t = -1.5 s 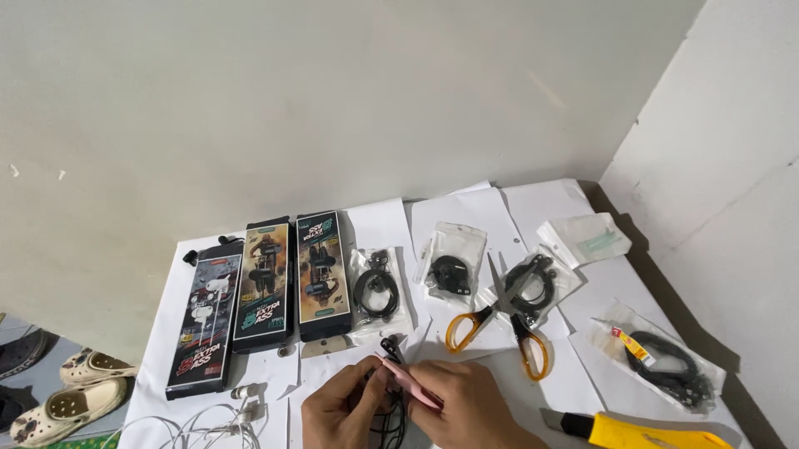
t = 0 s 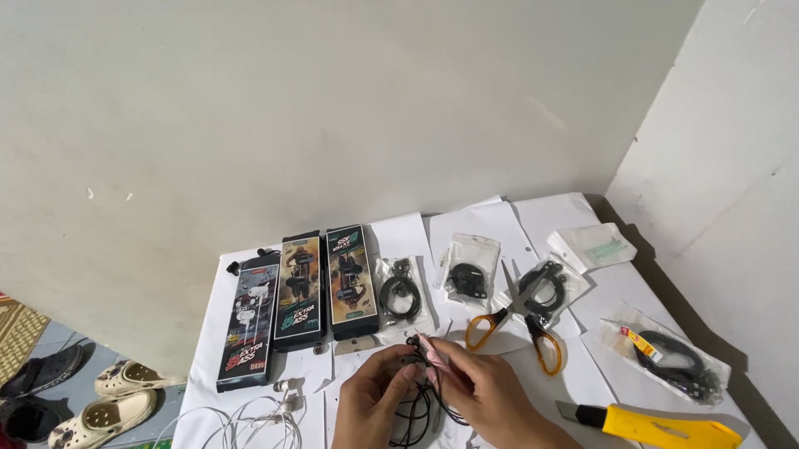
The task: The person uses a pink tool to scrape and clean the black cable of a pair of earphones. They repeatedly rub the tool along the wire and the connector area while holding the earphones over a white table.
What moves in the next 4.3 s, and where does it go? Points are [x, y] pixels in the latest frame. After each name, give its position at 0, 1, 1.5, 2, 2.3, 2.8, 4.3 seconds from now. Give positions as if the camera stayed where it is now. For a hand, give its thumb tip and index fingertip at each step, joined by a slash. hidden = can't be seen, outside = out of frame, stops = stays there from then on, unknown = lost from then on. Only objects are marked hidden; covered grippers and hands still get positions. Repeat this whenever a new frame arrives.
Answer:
pink cleaning tool: [433, 359] [461, 337] [474, 338] [487, 319] [501, 318] [502, 314] [426, 362]
black wired earphones: [417, 397] [431, 395] [410, 392] [392, 387] [388, 377] [381, 393] [407, 412]
left hand: [412, 369]/[413, 349] [431, 381]/[422, 389] [375, 350]/[387, 350] [332, 344]/[344, 343] [352, 353]/[355, 348] [349, 363]/[353, 368] [412, 371]/[418, 346]
right hand: [430, 374]/[424, 341] [454, 355]/[453, 355] [464, 357]/[471, 361] [479, 342]/[479, 345] [487, 327]/[489, 335] [489, 320]/[477, 322] [438, 379]/[419, 343]

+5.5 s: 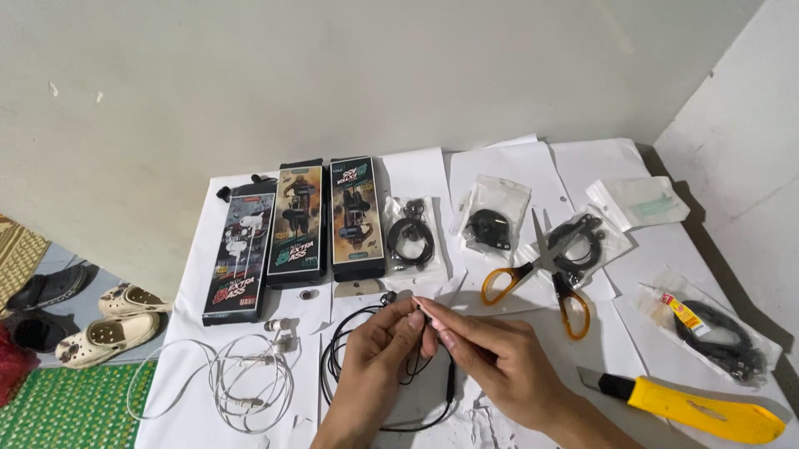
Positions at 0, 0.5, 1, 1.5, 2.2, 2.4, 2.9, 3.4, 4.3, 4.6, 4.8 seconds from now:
left hand: [419, 318]/[435, 307] [423, 307]/[444, 306] [426, 312]/[440, 315] [423, 307]/[440, 308] [426, 311]/[444, 310] [428, 313]/[443, 313] [426, 312]/[446, 304] [424, 310]/[442, 314] [420, 308]/[439, 312] [424, 311]/[435, 339] [418, 310]/[434, 324]

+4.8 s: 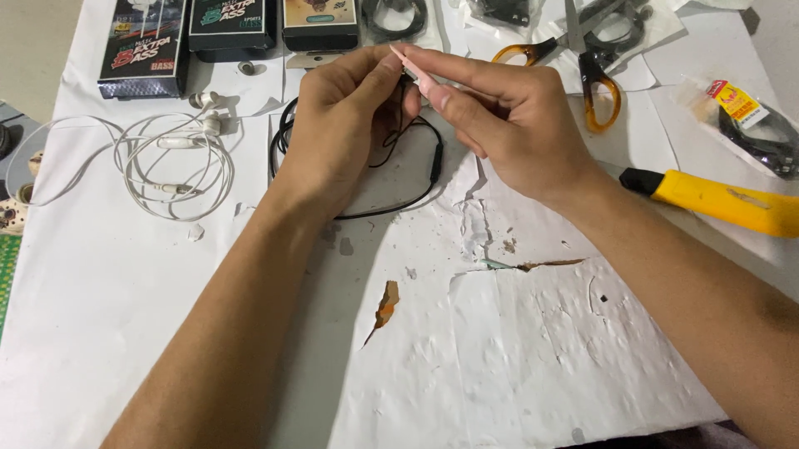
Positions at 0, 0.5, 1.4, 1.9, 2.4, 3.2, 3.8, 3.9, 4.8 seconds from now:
left hand: [400, 53]/[420, 81] [407, 58]/[429, 87] [407, 60]/[434, 71] [405, 58]/[435, 69] [406, 58]/[433, 71] [405, 58]/[434, 69] [393, 48]/[418, 40] [401, 49]/[425, 44] [407, 55]/[436, 64]
right hand: [429, 92]/[404, 48] [439, 89]/[415, 46] [440, 84]/[417, 40] [436, 80]/[415, 38] [435, 80]/[413, 38] [432, 82]/[414, 38] [432, 83]/[416, 39] stops

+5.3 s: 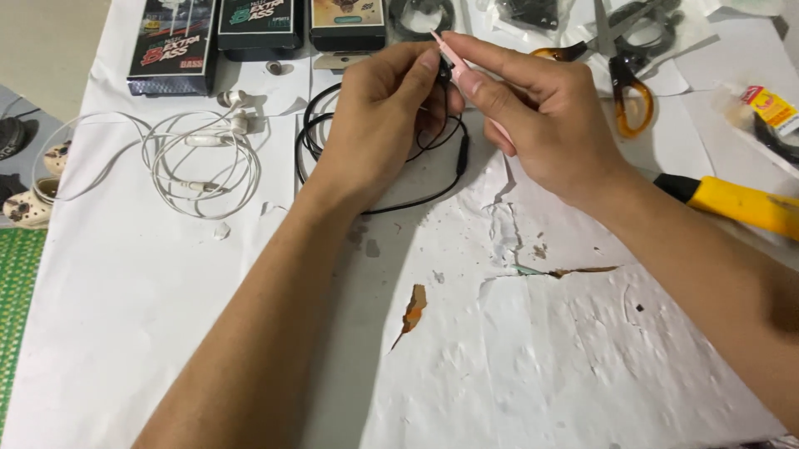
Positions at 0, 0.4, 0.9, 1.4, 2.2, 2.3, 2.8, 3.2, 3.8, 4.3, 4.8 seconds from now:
left hand: [433, 52]/[462, 75] [438, 63]/[465, 62] [437, 61]/[430, 32] [459, 52]/[463, 47] [443, 54]/[458, 54] [438, 52]/[454, 50] [442, 51]/[459, 64] [439, 48]/[457, 73] [431, 35]/[419, 112] [452, 55]/[470, 58] [453, 53]/[460, 68]

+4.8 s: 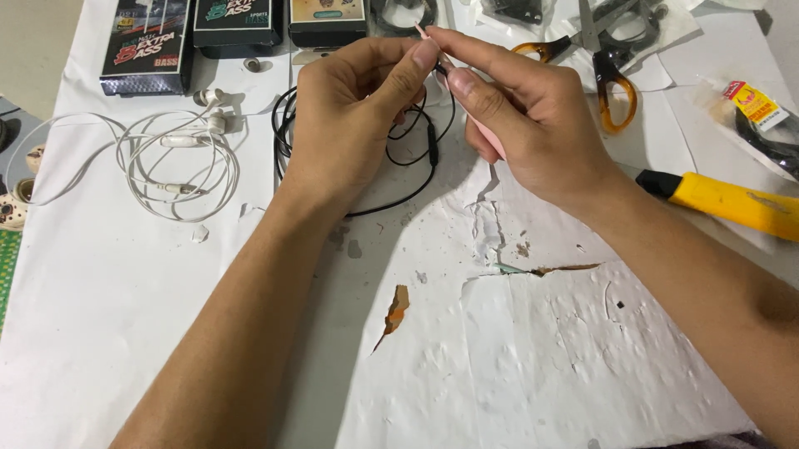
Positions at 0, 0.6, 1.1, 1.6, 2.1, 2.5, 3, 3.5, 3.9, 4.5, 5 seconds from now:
pink cleaning tool: [454, 77] [445, 84] [446, 81] [447, 78] [449, 77] [449, 79] [449, 80] [448, 76] [444, 78] [500, 117] [497, 118]
black wired earphones: [396, 138] [401, 140] [402, 140] [404, 141] [404, 144] [405, 147] [405, 148] [407, 150] [404, 149] [398, 147] [394, 148]
left hand: [430, 49]/[440, 64] [427, 55]/[424, 89] [429, 57]/[433, 80] [423, 69]/[437, 68] [427, 66]/[442, 51] [430, 73]/[445, 75] [430, 82]/[448, 88] [429, 81]/[451, 81] [420, 65]/[425, 104] [439, 52]/[428, 102] [431, 53]/[440, 86]
right hand: [456, 81]/[430, 30] [449, 92]/[428, 43] [448, 90]/[429, 38] [446, 92]/[428, 40] [448, 90]/[432, 35] [448, 91]/[430, 41] [450, 90]/[432, 41] [447, 86]/[430, 37] [449, 92]/[425, 43] [485, 73]/[434, 57] [484, 73]/[430, 53]

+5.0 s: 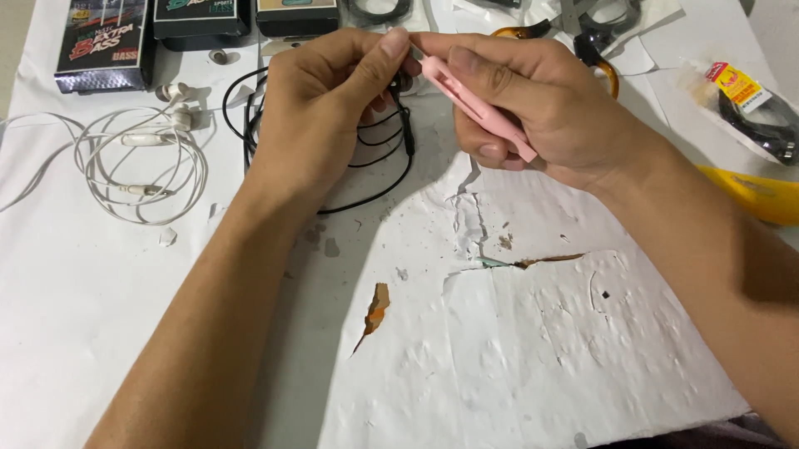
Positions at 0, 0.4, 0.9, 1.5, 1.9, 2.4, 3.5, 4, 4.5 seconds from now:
pink cleaning tool: [474, 106] [471, 104] [445, 83] [445, 94] [433, 75] [438, 71] [430, 65] [426, 63] [423, 65]
black wired earphones: [368, 141] [368, 141] [373, 122] [370, 120] [369, 116] [371, 124] stops
left hand: [401, 38]/[413, 73] [401, 34]/[405, 80] [394, 48]/[402, 10] [398, 41]/[402, 19] [382, 37]/[388, 8] [399, 47]/[397, 13] [405, 59]/[395, 21] [400, 60]/[396, 27] [389, 50]/[384, 22]
right hand: [457, 58]/[402, 38] [452, 58]/[397, 33] [431, 59]/[403, 1] [435, 70]/[403, 10] [430, 65]/[404, 4] [433, 58]/[414, 7] [429, 73]/[406, 19] [428, 72]/[404, 18] [424, 77]/[401, 21]

